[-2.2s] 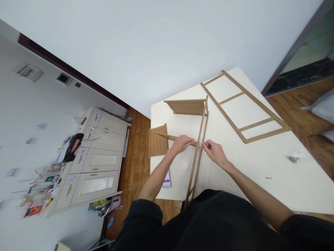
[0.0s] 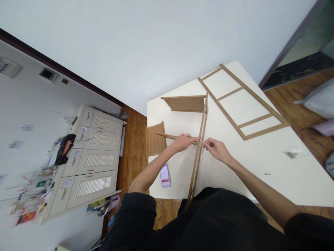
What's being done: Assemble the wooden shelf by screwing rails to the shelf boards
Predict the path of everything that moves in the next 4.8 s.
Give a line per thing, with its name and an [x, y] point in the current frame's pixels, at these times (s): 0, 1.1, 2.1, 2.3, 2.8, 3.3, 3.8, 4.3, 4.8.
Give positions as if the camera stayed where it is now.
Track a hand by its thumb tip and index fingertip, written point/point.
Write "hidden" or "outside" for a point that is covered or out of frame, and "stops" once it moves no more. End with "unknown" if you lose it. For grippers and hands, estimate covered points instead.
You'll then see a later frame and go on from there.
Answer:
left hand: [193, 142]/[201, 136] [193, 142]/[201, 137] [193, 142]/[201, 137] [193, 142]/[201, 137] [193, 142]/[201, 137] [195, 143]/[202, 137] [199, 140]/[196, 140] [201, 138]/[193, 145] [201, 138]/[193, 144]

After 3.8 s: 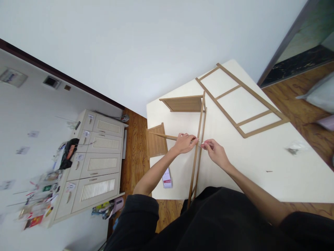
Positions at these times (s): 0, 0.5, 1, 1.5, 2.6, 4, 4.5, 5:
right hand: [205, 143]/[204, 144] [203, 143]/[204, 144] [204, 143]/[203, 144] [204, 144]/[202, 144] [199, 142]/[199, 143] [203, 148]/[201, 146] [201, 141]/[204, 146] [199, 139]/[201, 142]

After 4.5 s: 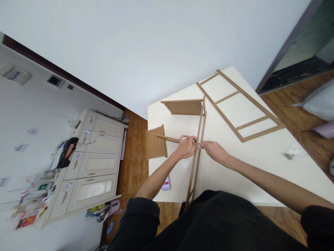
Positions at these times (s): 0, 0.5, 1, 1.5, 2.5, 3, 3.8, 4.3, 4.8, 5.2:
right hand: [200, 143]/[203, 148] [198, 142]/[201, 144] [202, 142]/[200, 142] [201, 145]/[200, 145] [201, 149]/[198, 147] [199, 142]/[200, 143] [198, 140]/[201, 140] [200, 145]/[199, 144] [198, 144]/[198, 149] [198, 143]/[200, 145]

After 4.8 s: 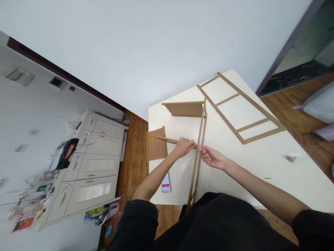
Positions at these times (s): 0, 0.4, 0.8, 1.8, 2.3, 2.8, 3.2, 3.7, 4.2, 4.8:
right hand: [199, 146]/[199, 150] [199, 145]/[201, 147] [200, 151]/[198, 149] [201, 135]/[204, 147] [201, 135]/[203, 145] [200, 139]/[201, 145] stops

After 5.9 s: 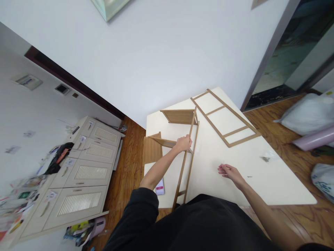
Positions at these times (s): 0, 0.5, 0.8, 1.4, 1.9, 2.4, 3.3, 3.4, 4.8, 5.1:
wooden side frame with two attached shelves: [188, 144] [181, 144] [185, 143] [183, 142] [184, 143] [185, 140] [190, 128] [193, 127] [204, 134] [203, 133]
small hex key: [225, 167] [233, 157] hidden hidden hidden [220, 151] hidden hidden hidden [222, 159]
left hand: [191, 139]/[189, 138] [184, 139]/[182, 137] [182, 141]/[180, 139] [188, 123]/[182, 135] [197, 131]/[185, 128] [185, 117]/[177, 118] [183, 107]/[181, 103] [187, 109]/[184, 104] [205, 122]/[199, 115] [180, 130]/[179, 127]
right hand: [220, 164]/[219, 167] [225, 158]/[225, 156] [233, 148]/[234, 148] [257, 144]/[252, 150] [239, 148]/[239, 156] [215, 145]/[214, 146] [202, 143]/[206, 138] [205, 143]/[207, 138] [211, 154]/[211, 151] [218, 157]/[218, 157]

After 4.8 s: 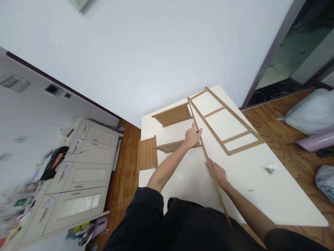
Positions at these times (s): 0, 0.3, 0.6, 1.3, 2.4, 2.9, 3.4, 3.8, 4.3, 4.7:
small wooden shelf board: [147, 154] [147, 154] [147, 154] [145, 152] [132, 151] [149, 178] [172, 188] [179, 190] stops
small hex key: hidden [220, 169] [239, 183] [242, 191] [176, 150] [194, 167] hidden hidden hidden [225, 200]
left hand: [201, 129]/[195, 121] [173, 140]/[172, 135] [138, 160]/[135, 162] [141, 161]/[137, 162] [124, 174]/[124, 173] [132, 182]/[131, 181] [155, 189]/[155, 188] [163, 189]/[161, 188] [164, 191]/[162, 189] [189, 193]/[194, 188]
right hand: [208, 163]/[208, 159] [216, 167]/[216, 166] [233, 180]/[233, 183] [235, 189]/[235, 191] [169, 152]/[173, 148] [185, 174]/[188, 156] [193, 191]/[199, 187] [204, 193]/[205, 190] [211, 198]/[213, 184] [219, 201]/[221, 192]

